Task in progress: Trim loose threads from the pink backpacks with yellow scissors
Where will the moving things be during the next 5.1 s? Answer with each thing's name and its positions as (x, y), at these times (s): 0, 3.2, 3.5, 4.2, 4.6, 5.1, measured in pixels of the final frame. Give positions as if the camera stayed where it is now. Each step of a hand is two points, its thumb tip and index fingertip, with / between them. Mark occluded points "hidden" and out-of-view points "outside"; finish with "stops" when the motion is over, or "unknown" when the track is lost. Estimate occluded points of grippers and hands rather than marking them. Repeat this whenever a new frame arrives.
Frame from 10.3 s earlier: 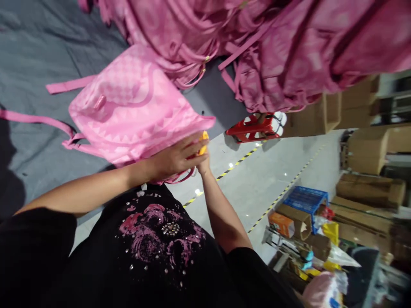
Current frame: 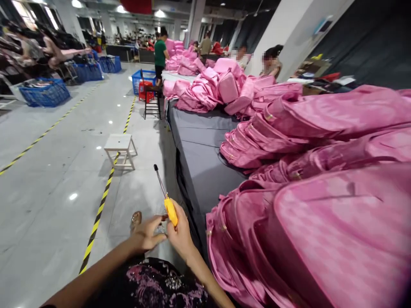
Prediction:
yellow air blow gun: (170, 210) hidden (222, 134) (223, 112) (217, 112) (215, 109)
pink patterned backpack: hidden (209, 108) (214, 105) (209, 113) stops
left hand: (164, 235)/(168, 220) (195, 102)/(193, 107) (194, 110)/(193, 112) (200, 115)/(201, 120) (198, 117)/(200, 122) (204, 119)/(205, 118)

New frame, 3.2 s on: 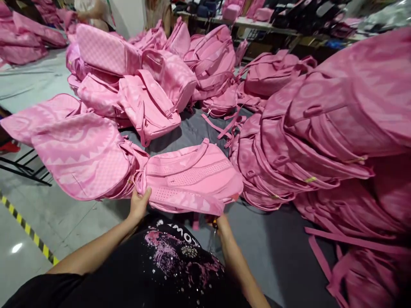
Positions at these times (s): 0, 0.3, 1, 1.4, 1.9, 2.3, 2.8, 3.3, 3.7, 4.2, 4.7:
yellow air blow gun: hidden (236, 193) (229, 177) (213, 180) (212, 182) (242, 198) (240, 182) (243, 173) (264, 189) (232, 199) (264, 201)
pink patterned backpack: (189, 178) (191, 165) (194, 182) (190, 178) (189, 179) (194, 181) (200, 177) (202, 173) (198, 177) (196, 176) (192, 173)
left hand: (152, 188)/(147, 184) (174, 213)/(172, 214) (177, 191)/(182, 192) (166, 182)/(175, 187) (188, 189)/(180, 177) (189, 190)/(179, 175) (191, 187)/(181, 174) (192, 185)/(183, 173) (194, 185)/(184, 173) (193, 184)/(185, 175) (212, 203)/(209, 192)

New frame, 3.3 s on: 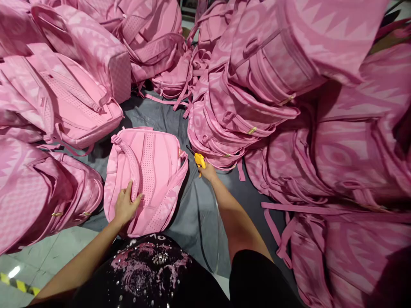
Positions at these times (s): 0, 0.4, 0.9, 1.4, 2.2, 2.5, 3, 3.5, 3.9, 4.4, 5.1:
yellow air blow gun: (200, 162) (211, 183) (171, 210) (198, 211) (181, 252) (167, 243) (167, 237) (165, 237) (173, 225) (171, 241) (167, 269)
pink patterned backpack: (145, 181) (140, 187) (133, 189) (136, 181) (131, 185) (136, 183) (134, 182) (134, 181) (132, 181) (129, 175) (131, 177)
left hand: (140, 194)/(131, 181) (141, 195)/(130, 180) (134, 197)/(128, 185) (161, 210)/(160, 197) (106, 194)/(109, 191) (109, 197)/(118, 197) (110, 194)/(120, 199) (111, 197)/(117, 199) (106, 195)/(115, 201) (101, 194)/(121, 194) (103, 190)/(119, 195)
right hand: (198, 169)/(197, 165) (212, 181)/(207, 187) (171, 201)/(181, 202) (196, 219)/(206, 228) (177, 258)/(185, 262) (162, 248)/(171, 251) (163, 245)/(170, 244) (162, 244)/(168, 241) (170, 232)/(177, 231) unknown

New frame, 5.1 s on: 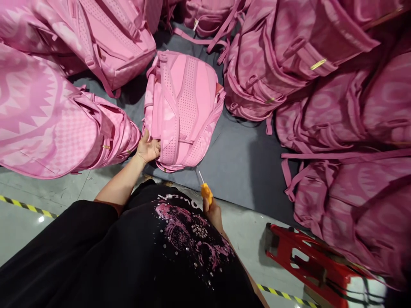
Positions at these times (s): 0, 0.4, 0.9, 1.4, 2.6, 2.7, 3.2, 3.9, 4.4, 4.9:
yellow air blow gun: (206, 194) (188, 191) (189, 187) (209, 199) hidden hidden (236, 154) (223, 181) (223, 187) (237, 196)
pink patterned backpack: (183, 110) (182, 111) (179, 111) (207, 122) (219, 148) (217, 145) (205, 128) (200, 132) (202, 130) (198, 130)
left hand: (146, 129)/(163, 134) (158, 142)/(157, 137) (185, 148)/(193, 139) (199, 179)/(202, 176) (237, 184)/(226, 182) (235, 171)/(222, 168) (204, 133)/(191, 140) (198, 129)/(189, 138) (199, 131)/(191, 138) (199, 136)/(186, 141)
right hand: (206, 192)/(203, 192) (184, 193)/(185, 194) (188, 190)/(188, 190) (205, 204)/(201, 201) unknown

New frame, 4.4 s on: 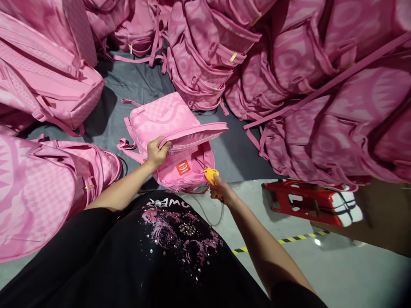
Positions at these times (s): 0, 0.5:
yellow air blow gun: (211, 177) (225, 180)
right hand: (213, 172)/(211, 184) (218, 183)/(226, 191)

